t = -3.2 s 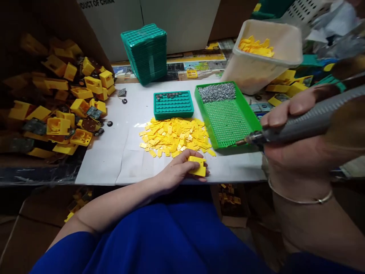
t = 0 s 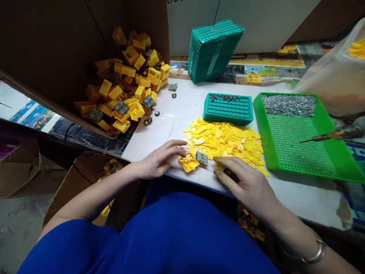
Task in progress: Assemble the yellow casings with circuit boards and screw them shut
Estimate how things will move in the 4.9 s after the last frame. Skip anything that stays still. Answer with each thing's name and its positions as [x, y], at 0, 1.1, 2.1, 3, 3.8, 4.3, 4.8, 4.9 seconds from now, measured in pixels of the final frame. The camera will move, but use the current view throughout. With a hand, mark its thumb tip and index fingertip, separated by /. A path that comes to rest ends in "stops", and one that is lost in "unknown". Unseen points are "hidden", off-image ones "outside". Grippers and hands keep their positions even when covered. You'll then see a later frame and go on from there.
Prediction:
yellow casing with wired circuit board: [189, 162] [195, 163] [203, 168] [209, 170] [206, 166] [202, 161] [201, 153] [201, 152]
left hand: [169, 166]/[189, 161] [196, 163]/[190, 169] [208, 180]/[200, 164] [221, 190]/[217, 165] [212, 171]/[212, 159] [214, 168]/[206, 154] [217, 158]/[205, 146] [216, 156]/[204, 145]
right hand: [217, 170]/[211, 160] [224, 177]/[223, 174] [222, 180]/[219, 180] [216, 176]/[221, 180] [217, 166]/[214, 148] [227, 155]/[221, 146] [220, 172]/[216, 168] [220, 174]/[211, 169]

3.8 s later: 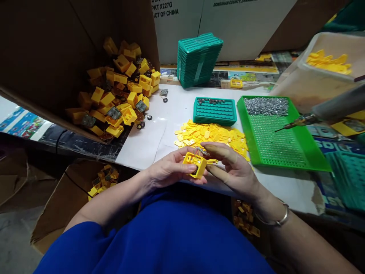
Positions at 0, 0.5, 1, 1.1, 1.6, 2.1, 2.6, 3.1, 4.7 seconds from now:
yellow casing with wired circuit board: [195, 164] [191, 160] [191, 153] [191, 152] [193, 154] [192, 156] [197, 163] [202, 163] [219, 167]
grey electric screwdriver: [339, 107] [339, 107] [339, 107] [339, 107] [339, 107] [339, 107] [339, 107] [339, 107] outside
left hand: [200, 168]/[200, 158] [202, 166]/[196, 153] [204, 156]/[195, 146] [203, 155]/[194, 145] [198, 153]/[195, 145] [202, 159]/[197, 149] [194, 159]/[203, 153] [206, 162]/[210, 155] [224, 167]/[225, 160]
right hand: [206, 165]/[202, 148] [214, 153]/[207, 146] [209, 169]/[203, 165] [208, 172]/[199, 167] [203, 177]/[192, 173] [205, 173]/[197, 169] [201, 159]/[197, 155] [209, 162]/[201, 152] outside

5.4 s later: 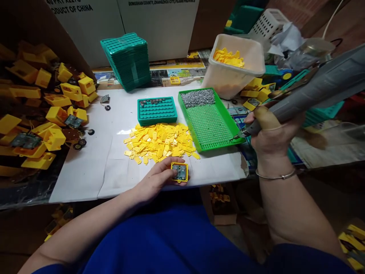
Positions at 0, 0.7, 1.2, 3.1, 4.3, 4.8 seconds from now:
yellow casing with wired circuit board: [180, 172] [179, 172] [179, 171] [143, 170] [137, 170] [139, 169]
grey electric screwdriver: [308, 93] [316, 99] [252, 140] [235, 109] stops
left hand: [181, 170]/[183, 163] [181, 171]/[183, 163] [179, 171]/[183, 161] [147, 167]/[147, 161] [147, 177]/[141, 159] [146, 178]/[142, 158]
right hand: [253, 108]/[261, 111] [255, 110]/[265, 112] [249, 126]/[244, 134] unknown

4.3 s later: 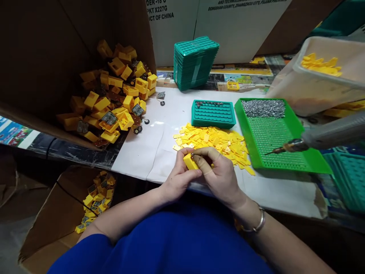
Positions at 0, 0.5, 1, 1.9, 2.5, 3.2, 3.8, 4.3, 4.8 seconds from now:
yellow casing with wired circuit board: [191, 162] [193, 162] [193, 166] [192, 167] [175, 168] [190, 163] [203, 168] [201, 168] [198, 166]
small flat yellow cover: hidden hidden hidden hidden hidden [211, 156] [216, 168] [213, 170] [212, 167]
left hand: [202, 172]/[193, 153] [202, 173]/[195, 153] [198, 164]/[194, 156] [198, 177]/[197, 160] [179, 162]/[180, 161] [195, 159]/[192, 154] [209, 164]/[207, 160] [206, 163]/[205, 160] [204, 165]/[203, 158]
right hand: [196, 156]/[192, 156] [202, 148]/[202, 149] [220, 103]/[221, 107] [189, 165]/[197, 157] [186, 138]/[182, 140] [211, 156]/[204, 149] [216, 168]/[215, 168] [215, 172]/[212, 169] [216, 167]/[209, 166]

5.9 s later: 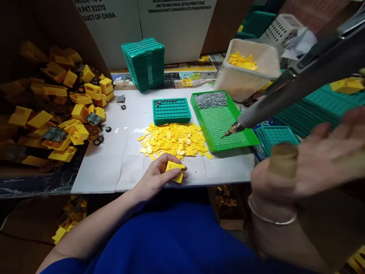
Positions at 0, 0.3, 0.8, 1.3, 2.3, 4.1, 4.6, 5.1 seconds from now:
yellow casing with wired circuit board: [175, 171] [192, 170] [191, 169] [192, 167] [189, 166] [99, 213] hidden hidden
yellow casing with wired circuit board: [78, 134] [78, 134] [78, 134] [78, 134] [78, 134] [78, 134] [78, 134] [90, 125]
grey electric screwdriver: [302, 80] [351, 73] [355, 84] [353, 88] [258, 138] hidden hidden hidden
small flat yellow cover: [178, 166] [195, 165] [194, 163] [194, 161] [190, 161] hidden hidden hidden
left hand: [184, 171]/[180, 166] [204, 167]/[195, 165] [201, 164]/[194, 164] [199, 163]/[193, 162] [195, 164]/[192, 158] [109, 222]/[115, 205] [80, 161]/[86, 150] [79, 143]/[94, 124]
right hand: [257, 138]/[243, 117] [288, 97]/[291, 99] [290, 99]/[290, 106] [288, 106]/[289, 109] [253, 140]/[237, 132] unknown

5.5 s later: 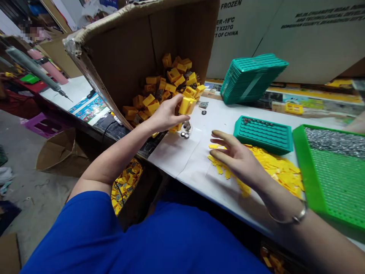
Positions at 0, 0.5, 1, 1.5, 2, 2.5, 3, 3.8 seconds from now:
yellow casing with wired circuit board: [186, 107] [182, 83] [207, 90] [204, 168] [200, 174] [216, 187] [230, 191] [231, 181]
left hand: [187, 119]/[184, 110] [189, 74]/[181, 73] [213, 69]/[211, 74] [202, 178]/[208, 178] [203, 189]/[200, 165] [223, 193]/[214, 192] [240, 210]/[235, 190] [250, 194]/[247, 179]
right hand: [209, 150]/[208, 134] [187, 130]/[191, 110] [200, 128]/[194, 118] [248, 180]/[235, 169] [234, 193]/[232, 189] [234, 189]/[232, 195] [246, 199]/[235, 196] [260, 189]/[246, 186]

